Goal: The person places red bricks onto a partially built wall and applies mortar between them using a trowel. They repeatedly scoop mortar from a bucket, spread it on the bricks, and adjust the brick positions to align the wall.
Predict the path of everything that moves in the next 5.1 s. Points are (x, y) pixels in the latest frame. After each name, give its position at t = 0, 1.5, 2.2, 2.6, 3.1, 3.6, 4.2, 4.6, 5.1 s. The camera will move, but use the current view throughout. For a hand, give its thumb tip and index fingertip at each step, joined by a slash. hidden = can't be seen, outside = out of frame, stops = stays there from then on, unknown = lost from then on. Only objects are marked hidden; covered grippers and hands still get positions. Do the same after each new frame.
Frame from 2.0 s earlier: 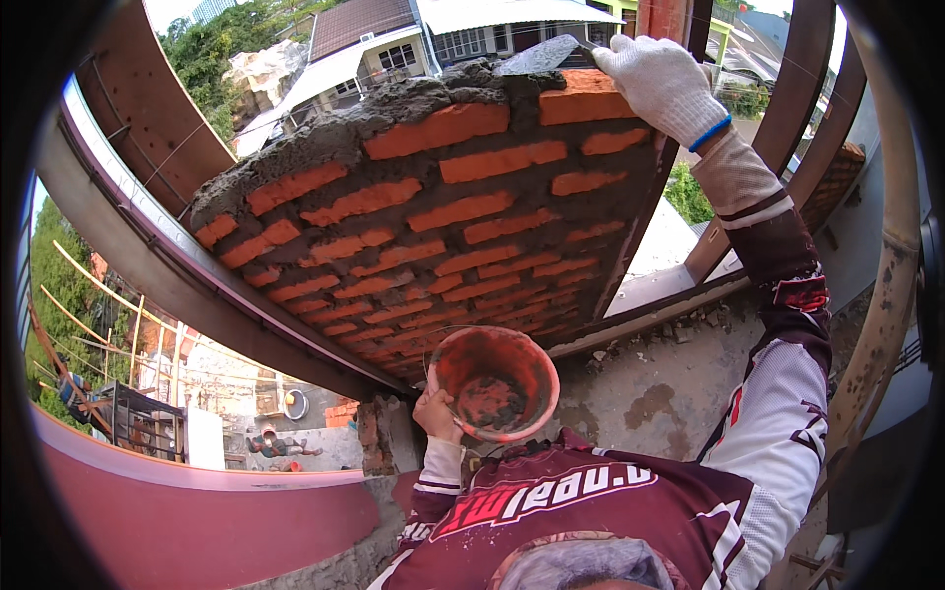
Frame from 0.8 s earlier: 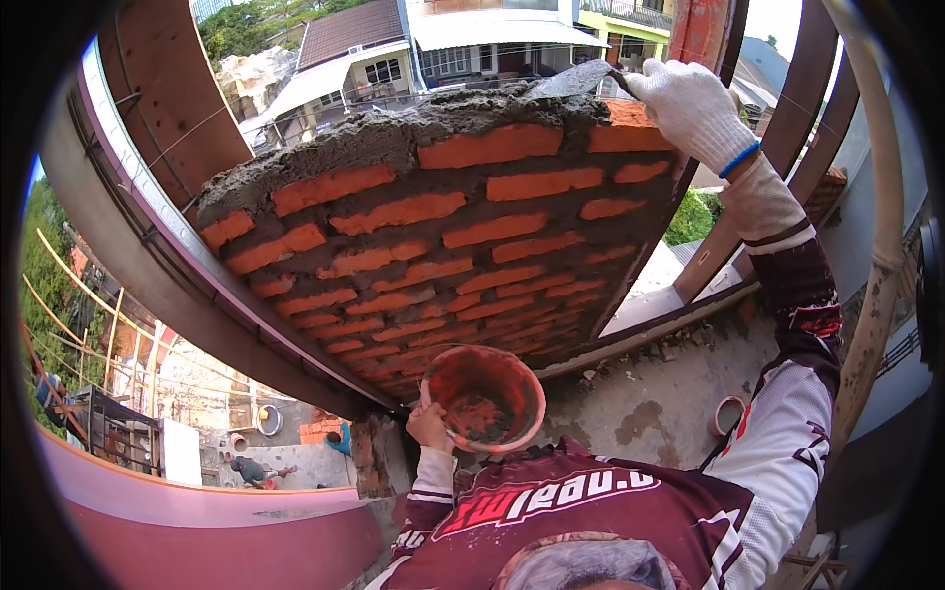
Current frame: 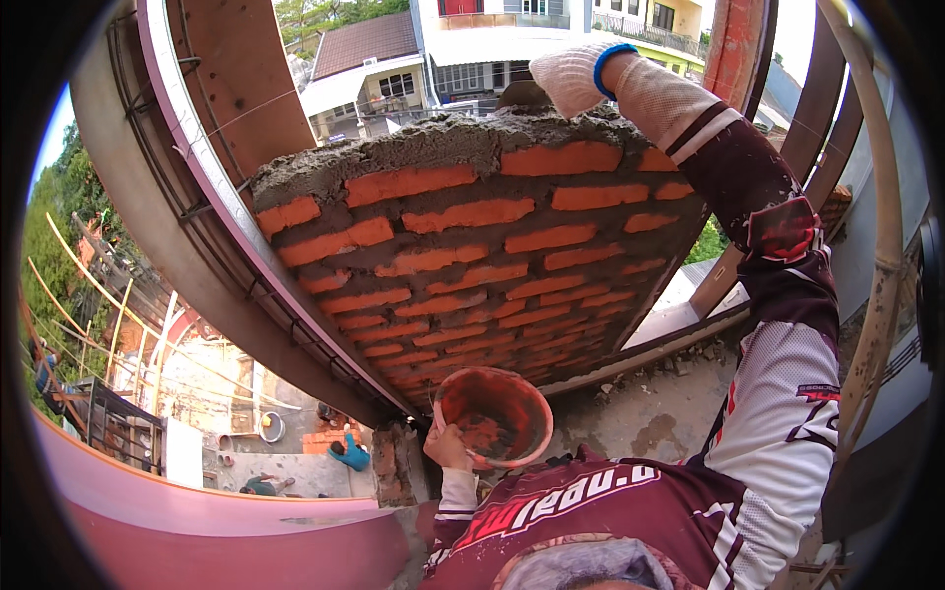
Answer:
steel trowel with wooden handle: (527, 93) (343, 213) (463, 380) (486, 405) (569, 417) (714, 135) (670, 350) (697, 416) (676, 393)
nearly empty orange bucket: (493, 417) (436, 430) (440, 399) (470, 383) (583, 383) (596, 394) (616, 388) (631, 426) (633, 412)
left hand: (454, 426)/(445, 406) (411, 430)/(412, 436) (404, 410)/(404, 421) (436, 394)/(425, 412) (523, 398)/(518, 410) (534, 399)/(533, 407) (584, 377)/(585, 370) (617, 426)/(616, 418) (611, 410)/(604, 403)
right hand: (569, 100)/(568, 92) (337, 259)/(345, 266) (477, 395)/(479, 387) (510, 418)/(512, 414) (581, 425)/(578, 434) (708, 186)/(707, 176) (651, 372)/(652, 373) (674, 412)/(674, 412) (661, 416)/(670, 411)

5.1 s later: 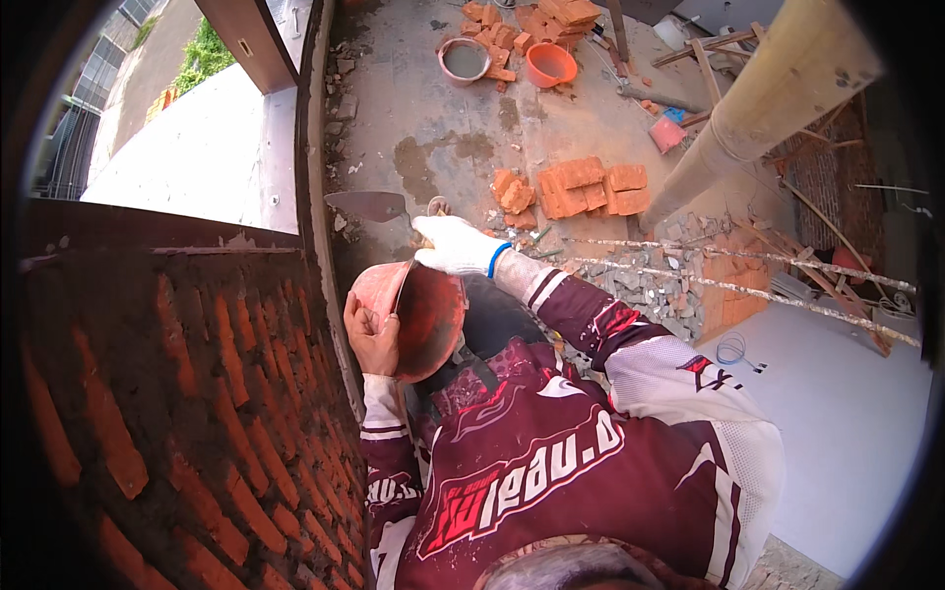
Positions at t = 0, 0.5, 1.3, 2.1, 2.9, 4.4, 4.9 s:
steel trowel with wooden handle: (391, 209) (450, 152) (539, 124) (504, 45) (453, 90) (371, 307) (374, 307)
nearly empty orange bucket: (409, 319) (432, 150) (645, 76) hidden hidden hidden hidden
pale orange bucket full of mortar: (464, 60) (464, 60) (464, 60) (468, 74) (421, 95) (403, 325) (405, 324)
left hand: (389, 318)/(378, 327) (372, 258)/(358, 259) (337, 233)/(331, 234) (434, 255)/(435, 277) (478, 166)/(485, 209) (436, 199)/(465, 210) (409, 308)/(426, 315)
right hand: (422, 254)/(416, 224) (463, 177)/(470, 175) (529, 137)/(537, 144) (481, 47)/(477, 55) (429, 81)/(429, 88) (385, 287)/(378, 283) (373, 301)/(366, 303)

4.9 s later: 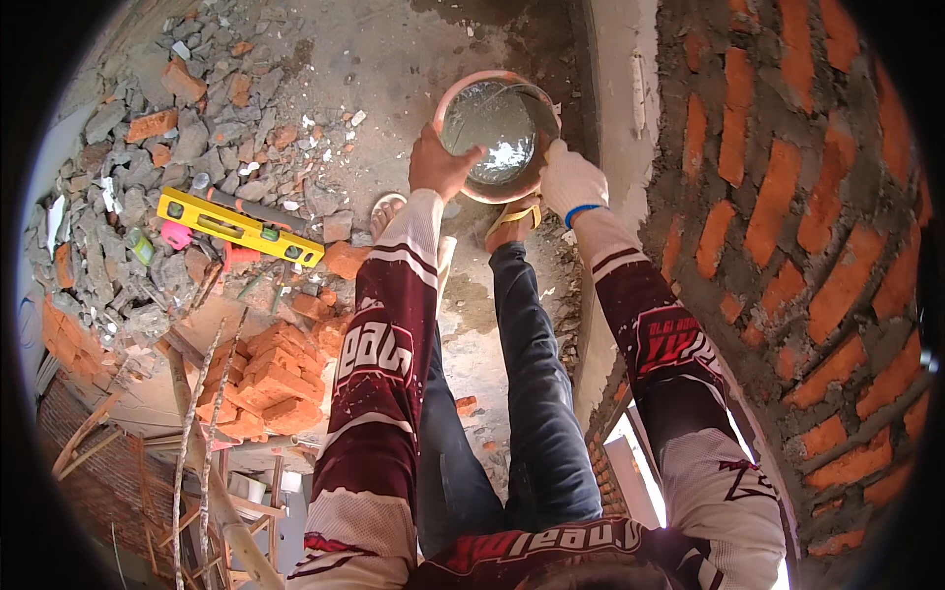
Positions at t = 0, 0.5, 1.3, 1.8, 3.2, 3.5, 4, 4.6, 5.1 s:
steel trowel with wooden handle: (546, 150) (503, 171) (545, 119) (527, 123) (512, 189) (500, 190) (505, 171) (524, 146) (508, 166)
left hand: (478, 152)/(434, 130) (445, 136)/(434, 162) (438, 146)/(438, 173) (435, 151)/(441, 177) (424, 161)/(436, 177) (415, 161)/(425, 171) (421, 185)/(420, 195) (449, 392)/(416, 372) (443, 390)/(413, 371)
right hand: (552, 170)/(561, 158) (501, 199)/(506, 187) (558, 157)/(561, 147) (566, 168)/(569, 157) (513, 216)/(515, 214) (499, 210)/(505, 216) (544, 193)/(528, 211) (548, 180)/(555, 174) (522, 199)/(525, 196)

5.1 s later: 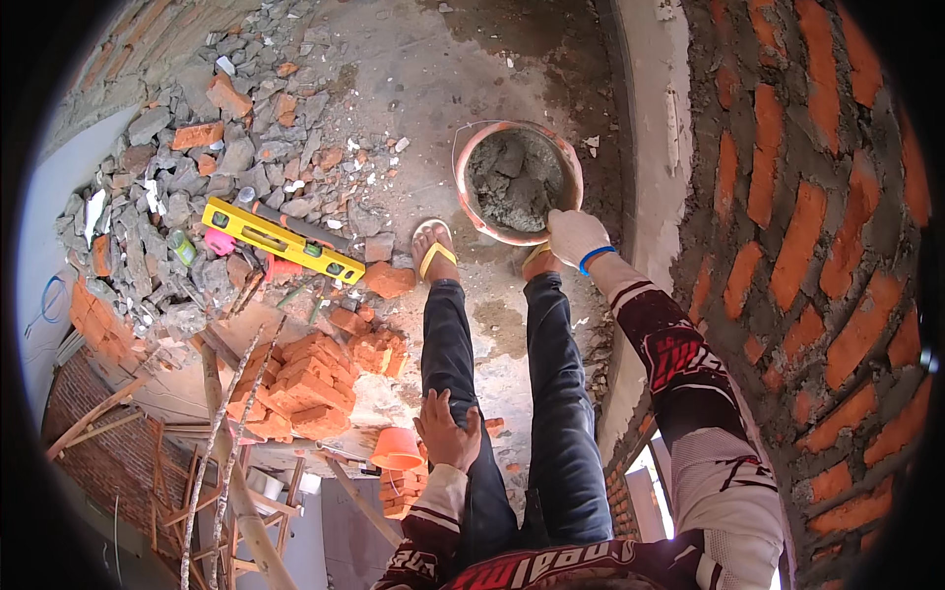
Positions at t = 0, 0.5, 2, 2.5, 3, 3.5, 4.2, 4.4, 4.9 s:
steel trowel with wooden handle: (546, 199) (522, 231) (527, 231) (543, 221) (570, 210) (545, 221) (523, 232) (536, 241) (687, 312)
left hand: (471, 411)/(443, 391) (470, 412)/(444, 390) (525, 253)/(525, 249) (544, 265)/(544, 247) (481, 375)/(465, 353) (480, 425)/(439, 397) (468, 415)/(432, 390) (463, 405)/(430, 382) (413, 306)/(406, 299)
right hand: (559, 233)/(561, 229) (524, 248)/(535, 247) (536, 250)/(546, 240) (570, 234)/(557, 252) (585, 242)/(597, 239) (544, 250)/(554, 243) (534, 253)/(544, 245) (543, 262)/(553, 251) (683, 385)/(689, 351)

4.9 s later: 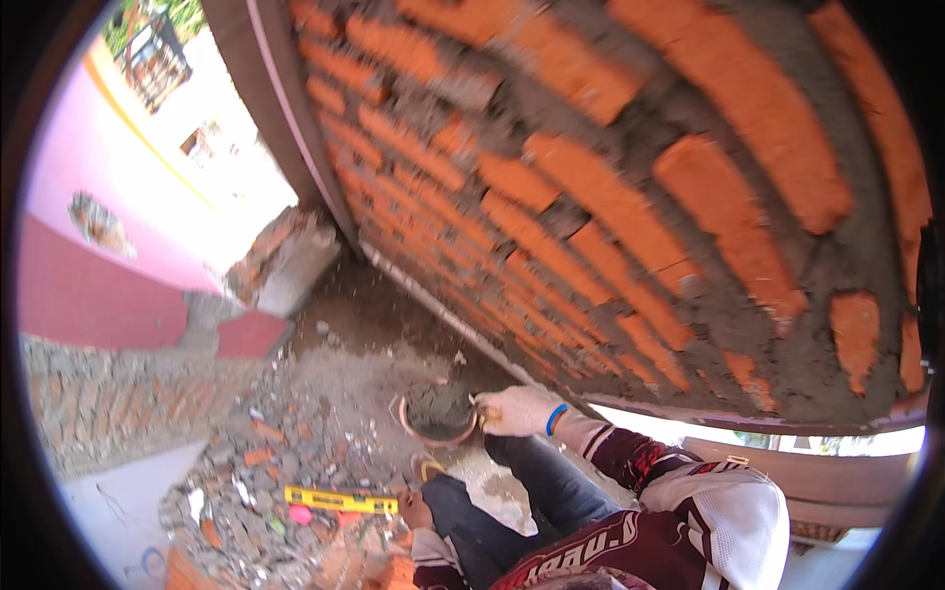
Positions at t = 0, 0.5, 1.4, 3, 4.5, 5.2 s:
steel trowel with wooden handle: (461, 404) (500, 384) hidden hidden (423, 420) (447, 441)
left hand: (416, 491)/(413, 491) (365, 444)/(361, 444) (351, 370)/(349, 376) (295, 419)/(294, 416) (275, 446)/(270, 400) (387, 444)/(377, 441)
right hand: (490, 428)/(494, 414) (551, 444)/(550, 408) unknown

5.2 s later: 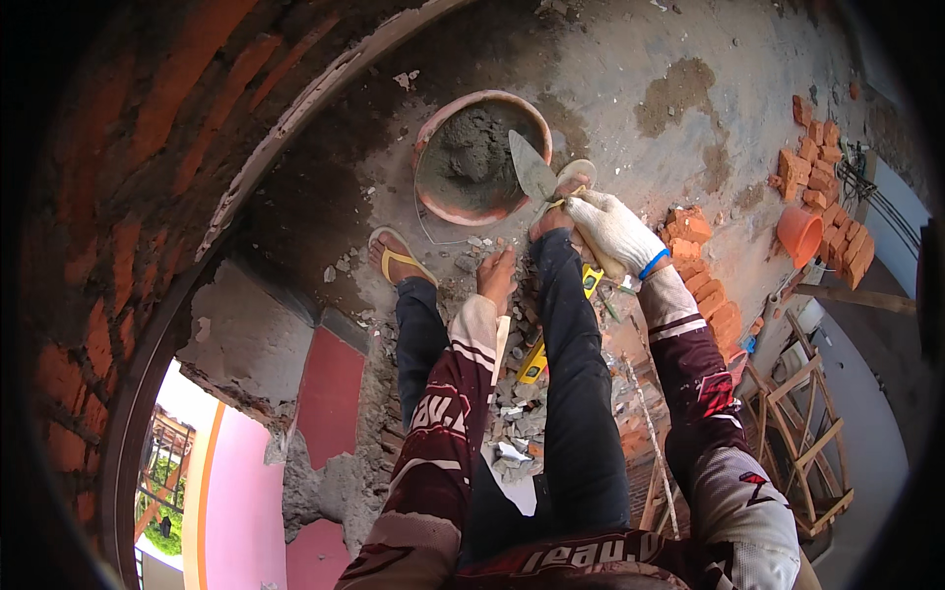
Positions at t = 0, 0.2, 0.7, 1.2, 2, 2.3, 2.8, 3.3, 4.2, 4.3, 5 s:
steel trowel with wooden handle: (543, 180) (556, 156) (490, 148) (497, 188) (505, 199) (517, 160) (500, 194) (513, 194) hidden hidden hidden
pale orange bucket full of mortar: (481, 156) (481, 158) (453, 167) (470, 164) (466, 163) (468, 165) (470, 163) (468, 177) stops
left hand: (508, 250)/(500, 251) (518, 197)/(518, 196) (435, 217)/(424, 223) (457, 214)/(440, 217) (453, 210)/(436, 216) (464, 223)/(446, 223) (470, 228)/(448, 222) (451, 257)/(428, 242) (291, 392)/(279, 352) outside/(188, 586) unknown
right hand: (572, 204)/(566, 216) (585, 198)/(586, 183) (524, 179)/(526, 167) (507, 205)/(510, 192) (512, 216)/(512, 199) (552, 210)/(559, 182) (507, 208)/(517, 201) (542, 229)/(546, 206) unknown

